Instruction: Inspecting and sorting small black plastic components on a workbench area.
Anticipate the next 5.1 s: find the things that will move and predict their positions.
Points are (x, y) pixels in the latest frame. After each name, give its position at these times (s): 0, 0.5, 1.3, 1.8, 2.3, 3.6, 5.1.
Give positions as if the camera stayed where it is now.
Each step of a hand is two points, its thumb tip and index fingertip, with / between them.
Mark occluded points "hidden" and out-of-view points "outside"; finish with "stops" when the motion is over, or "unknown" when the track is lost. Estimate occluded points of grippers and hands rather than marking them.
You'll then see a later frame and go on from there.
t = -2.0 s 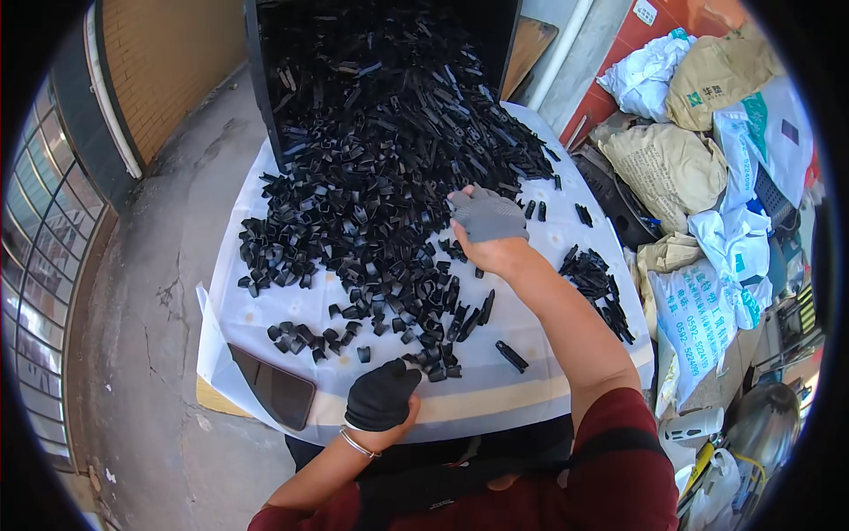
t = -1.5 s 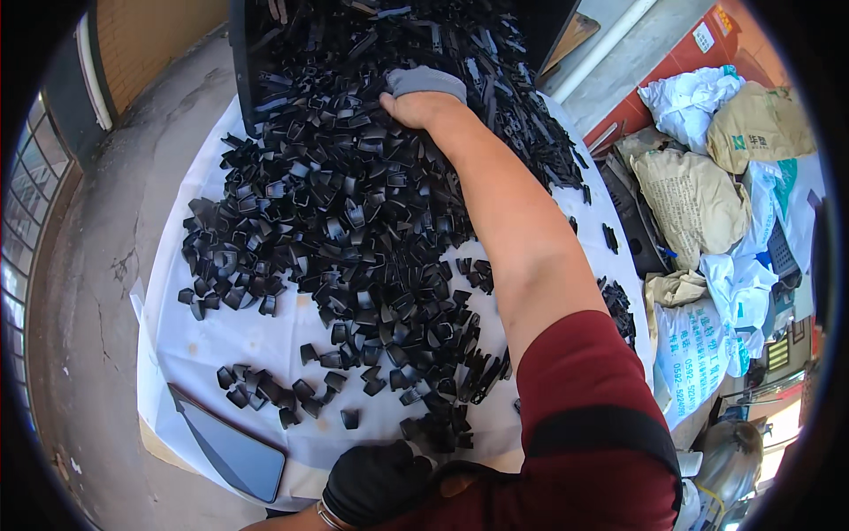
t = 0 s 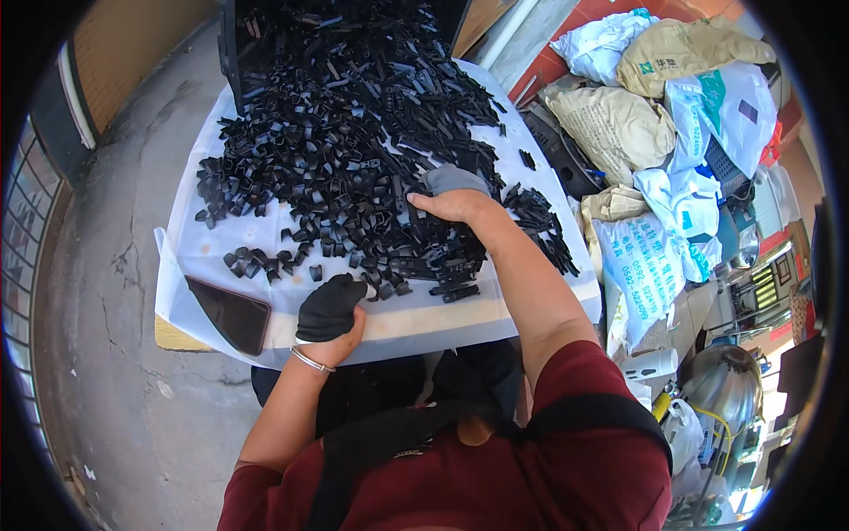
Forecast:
handful of black plastic components: (427, 189) (456, 226) (456, 226) (456, 226) (456, 226) hidden hidden
left hand: (352, 305)/(361, 288) (333, 284)/(338, 275) (327, 283)/(329, 272) (333, 297)/(339, 282) (399, 367)/(407, 355) (400, 392)/(407, 385) (393, 370)/(399, 379)
right hand: (411, 199)/(426, 185) (473, 201)/(476, 197) (492, 198)/(495, 196) (502, 244)/(497, 245) (496, 299)/(497, 292) (454, 381)/(457, 381) (411, 412)/(410, 410)

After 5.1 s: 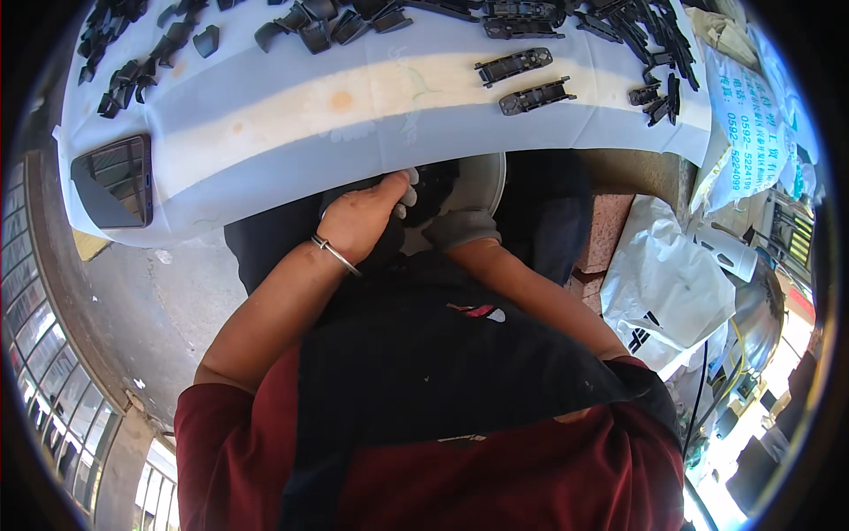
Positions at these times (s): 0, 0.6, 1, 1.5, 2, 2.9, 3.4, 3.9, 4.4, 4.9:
long black plastic component: (536, 97) (536, 97) (536, 97) (536, 97) (536, 97) (523, 109) (451, 229) (454, 225) hidden hidden
long black plastic component: (513, 66) (513, 66) (513, 66) (513, 66) (513, 66) (513, 66) (513, 66) (513, 66) (513, 66) (518, 99)
left hand: (402, 176)/(414, 188) (412, 209)/(417, 204) (411, 210)/(417, 197) (444, 202)/(419, 199) (437, 231)/(436, 204) (374, 179)/(395, 222) (399, 207)/(399, 184) (417, 214)/(413, 205) (402, 165)/(388, 200) (403, 183)/(410, 140)
right hand: (435, 226)/(434, 221) (397, 155)/(389, 132) (419, 150)/(415, 132) (447, 205)/(444, 187) (447, 253)/(454, 225) (532, 137)/(544, 108) (476, 270)/(481, 228) (484, 265)/(492, 222) (475, 197)/(490, 159) (502, 118)/(504, 84)

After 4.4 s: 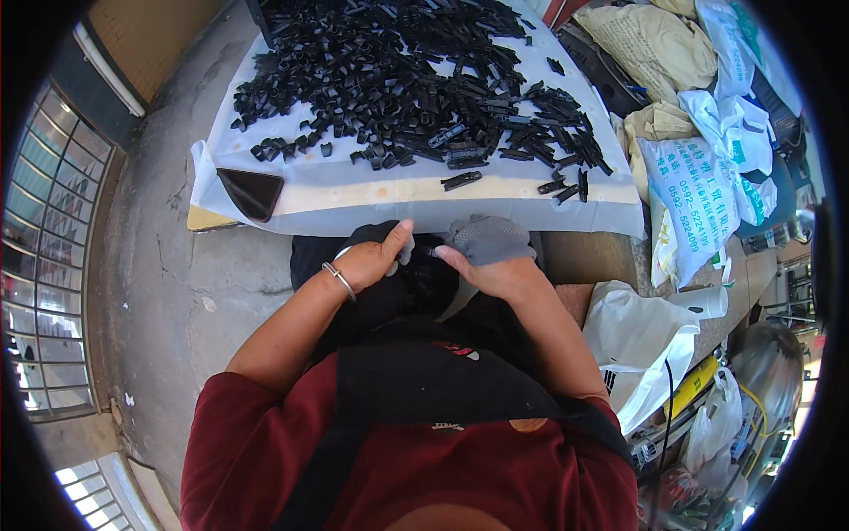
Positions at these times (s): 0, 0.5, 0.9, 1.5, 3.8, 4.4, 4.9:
long black plastic component: (460, 181) (462, 192) (430, 263) (431, 251) hidden hidden hidden
long black plastic component: (466, 162) (466, 162) (466, 162) (466, 162) (428, 235) hidden hidden
left hand: (407, 228)/(399, 261) (406, 237)/(413, 220) (426, 254)/(431, 216) (406, 226)/(411, 239) (406, 212)/(412, 222) (399, 181)/(384, 179) (393, 177)/(390, 159)
right hand: (443, 246)/(455, 232) (461, 209)/(464, 193) (430, 277)/(426, 258) (441, 268)/(446, 244) (439, 250)/(440, 228) (441, 226)/(453, 219) (436, 186)/(442, 169)

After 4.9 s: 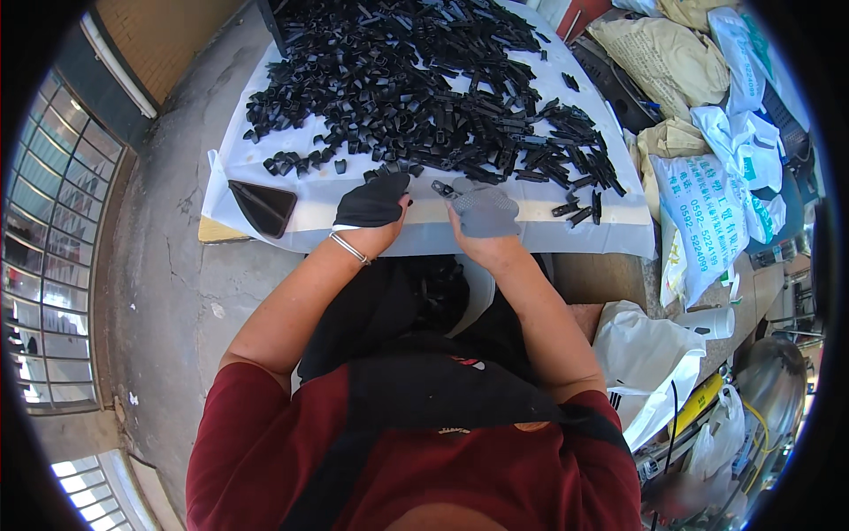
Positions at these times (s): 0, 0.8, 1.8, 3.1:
long black plastic component: (446, 190) (434, 271) hidden hidden
long black plastic component: (483, 175) (483, 175) (470, 168) (439, 270)
left hand: (406, 198)/(403, 180) (410, 240)/(422, 257) (392, 181)/(392, 174) (417, 248)/(426, 244)
right hand: (449, 208)/(455, 191) (440, 281)/(446, 261) (468, 172)/(479, 172) (449, 284)/(452, 262)

